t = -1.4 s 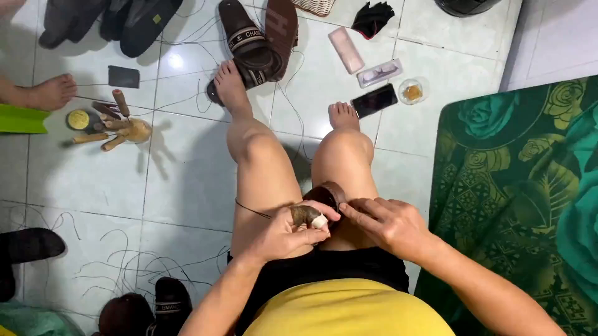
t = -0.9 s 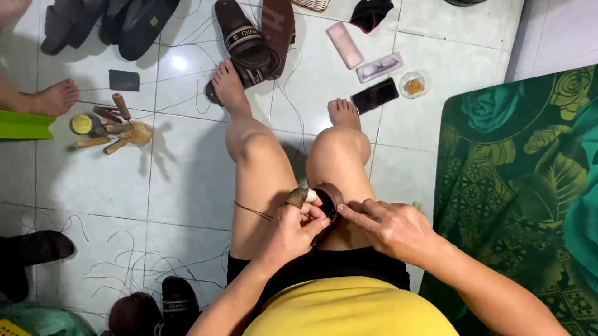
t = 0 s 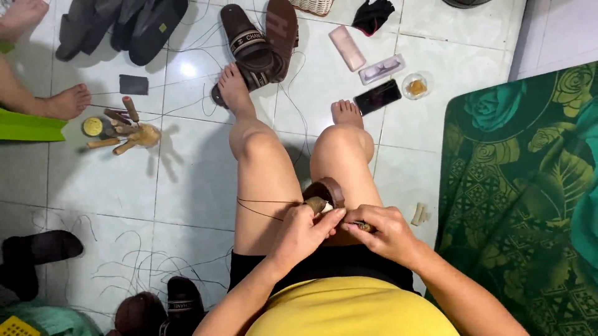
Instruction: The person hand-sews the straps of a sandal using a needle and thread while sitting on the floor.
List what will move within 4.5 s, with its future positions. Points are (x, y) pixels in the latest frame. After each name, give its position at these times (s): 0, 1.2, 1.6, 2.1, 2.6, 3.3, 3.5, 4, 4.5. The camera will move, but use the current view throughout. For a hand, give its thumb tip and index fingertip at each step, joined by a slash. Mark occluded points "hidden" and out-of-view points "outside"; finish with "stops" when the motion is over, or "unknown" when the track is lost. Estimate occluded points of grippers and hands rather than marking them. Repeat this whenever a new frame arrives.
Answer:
wooden-handled sewing awl: (363, 225) (355, 216) (464, 194) (361, 202) (355, 196) (350, 204) (349, 205) hidden hidden
dark sewing thread: (262, 203) (263, 203) (363, 192) (261, 204) (262, 179) (267, 196) (265, 193) (252, 188) (252, 188)
left hand: (341, 212)/(335, 226) (325, 213)/(327, 226) (316, 212)/(317, 220) (331, 215)/(325, 210) (323, 125)/(327, 133) (168, 180)/(195, 190) (189, 191)/(174, 187) (334, 191)/(321, 189) (339, 186)/(319, 184)
right hand: (345, 224)/(345, 225) (355, 221)/(353, 217) (462, 158)/(448, 161) (352, 210)/(345, 186) (339, 208)/(337, 209) (366, 212)/(348, 200) (362, 210)/(342, 200) (366, 210)/(346, 199) (355, 207)/(337, 198)

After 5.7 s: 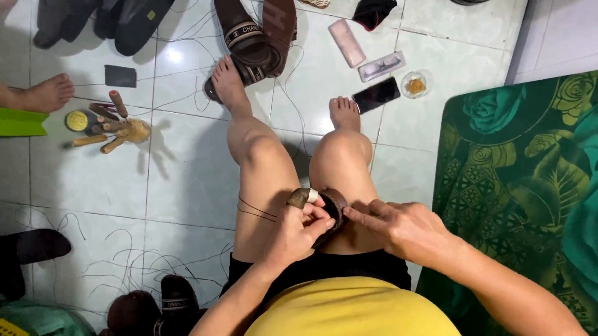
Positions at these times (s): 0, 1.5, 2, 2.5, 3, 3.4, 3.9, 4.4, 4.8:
brown slide sandal: (330, 213) (328, 213) (329, 216) (327, 215) (320, 220) (329, 241) (324, 240) (335, 241) (335, 241)
wooden-handled sewing awl: hidden hidden (361, 208) (369, 200) (342, 203) (370, 235) (366, 260) (393, 279) (395, 279)
dark sewing thread: (257, 210) (261, 211) (262, 229) (361, 166) (353, 164) (382, 204) (386, 230) (301, 272) (291, 231)
left hand: (333, 221)/(331, 219) (320, 222)/(323, 236) (322, 218)/(324, 212) (307, 147)/(307, 155) (283, 133)/(291, 137) (292, 263)/(286, 264) (300, 295)/(314, 299) (278, 284)/(270, 270) (262, 197)/(266, 212)
right hand: (374, 222)/(351, 212) (390, 206)/(374, 204) (357, 221)/(348, 194) (350, 212)/(349, 214) (326, 212)/(325, 187) (356, 237)/(347, 212) (351, 261)/(354, 241) (373, 290)/(374, 292) (384, 287)/(375, 260)

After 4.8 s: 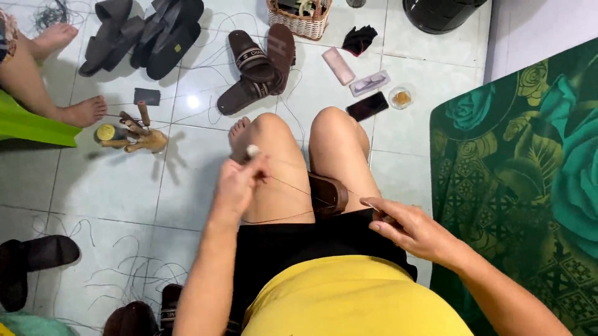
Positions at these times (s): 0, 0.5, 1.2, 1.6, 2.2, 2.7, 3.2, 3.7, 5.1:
wooden-handled sewing awl: (385, 217) (366, 210) hidden hidden hidden hidden hidden (368, 207) (441, 205)
dark sewing thread: (290, 187) (277, 164) (297, 185) (269, 178) (266, 177) (265, 178) (267, 186) (269, 185) (377, 191)
left hand: (264, 154)/(267, 168) (319, 191)/(314, 179) (268, 167)/(263, 153) (340, 215)/(338, 184) (339, 212)/(337, 184) (331, 207)/(319, 200) (337, 202)/(334, 200) (336, 202)/(334, 198) (323, 205)/(313, 225)
right hand: (375, 224)/(365, 203) (367, 218)/(355, 204) (363, 214)/(351, 200) (363, 212)/(349, 203) (364, 215)/(350, 204) (353, 206)/(348, 202) (356, 205)/(347, 202) (382, 216)/(368, 208) (443, 182)/(437, 175)

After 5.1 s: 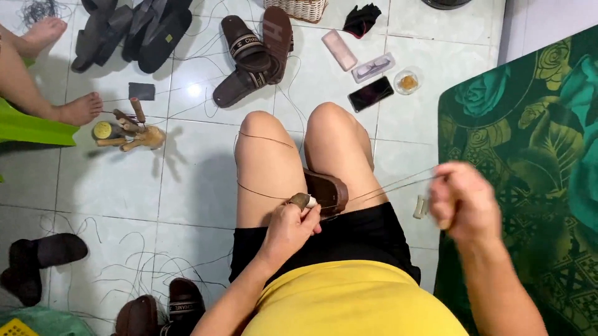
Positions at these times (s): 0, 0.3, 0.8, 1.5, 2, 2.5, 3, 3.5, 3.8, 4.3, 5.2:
wooden-handled sewing awl: (443, 205) (467, 197) (366, 204) (362, 200) hidden hidden hidden hidden hidden hidden (367, 234)
dark sewing thread: (374, 191) (263, 194) (257, 183) (257, 155) (271, 176) (257, 175) (260, 178) (256, 186) (256, 190) (259, 195) (268, 195)
left hand: (317, 207)/(307, 228) (323, 206)/(319, 194) (316, 151)/(320, 158) (331, 103)/(334, 116) (226, 153)/(230, 153) (334, 213)/(330, 179) (339, 213)/(334, 183) (320, 219)/(315, 215) (328, 208)/(334, 209) (332, 210)/(329, 201) (338, 217)/(328, 231)
right hand: (445, 181)/(439, 174) (485, 162)/(485, 147) (346, 212)/(347, 203) (344, 211)/(345, 209) (363, 219)/(350, 196) (361, 211)/(348, 200) (360, 207)/(345, 201) (353, 213)/(343, 199) (363, 210)/(344, 200) (372, 226)/(353, 207) (350, 235)/(351, 232)

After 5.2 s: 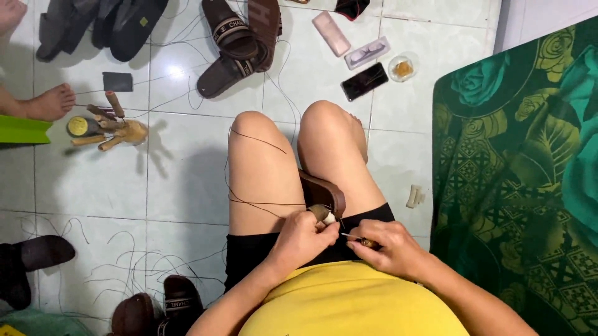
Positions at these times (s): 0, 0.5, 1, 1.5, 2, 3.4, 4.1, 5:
brown slide sandal: (323, 194) (325, 197) (324, 197) (318, 198) (318, 181) (326, 196) (324, 207) (325, 204)
wooden-handled sewing awl: (366, 243) (449, 210) (361, 210) (360, 208) (369, 209) hidden hidden hidden
dark sewing thread: (262, 203) (373, 196) (259, 207) (250, 185) (262, 173) (250, 199) (250, 205) (252, 209)
left hand: (336, 225)/(325, 240) (313, 217)/(316, 235) (327, 219)/(320, 218) (318, 112)/(320, 117) (343, 197)/(346, 199) (338, 224)/(332, 192) (320, 237)/(310, 242) (326, 233)/(325, 223)
right hand: (349, 244)/(350, 240) (450, 180)/(434, 170) (350, 223)/(348, 197) (343, 221)/(341, 219) (351, 222)/(348, 221) (355, 218)/(339, 210) (360, 236)/(346, 224) (357, 234)/(344, 222)

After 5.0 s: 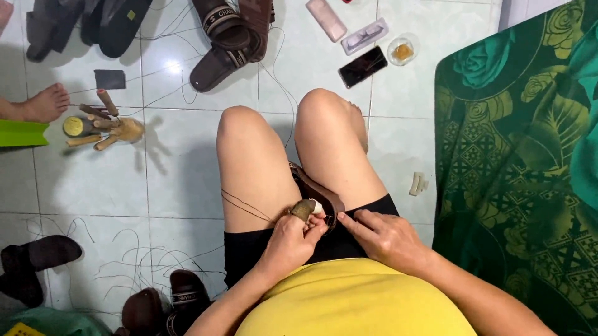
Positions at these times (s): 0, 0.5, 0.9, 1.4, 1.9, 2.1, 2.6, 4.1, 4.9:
brown slide sandal: (322, 198) (324, 199) (322, 200) (322, 197) (322, 197) (322, 196) (320, 199) (316, 184) (325, 203)
wooden-handled sewing awl: hidden (394, 242) (381, 230) (376, 231) (362, 250) (358, 230) (482, 196) (378, 210) hidden
dark sewing thread: (248, 205) (255, 205) (262, 209) (262, 209) (260, 210) (259, 209) (252, 212) (257, 192) (245, 201)
left hand: (323, 227)/(322, 217) (322, 219)/(322, 222) (330, 234)/(326, 235) (341, 221)/(338, 240) (344, 230)/(337, 237) (328, 225)/(329, 233) (318, 220)/(314, 230) (342, 229)/(338, 234) (336, 229)/(326, 192)
right hand: (355, 227)/(341, 215) (379, 252)/(372, 232) (361, 234)/(363, 218) (355, 232)/(357, 227) (350, 242)/(351, 249) (355, 236)/(355, 229) (486, 161)/(480, 163) (370, 209)/(356, 203) (366, 219)/(345, 209)

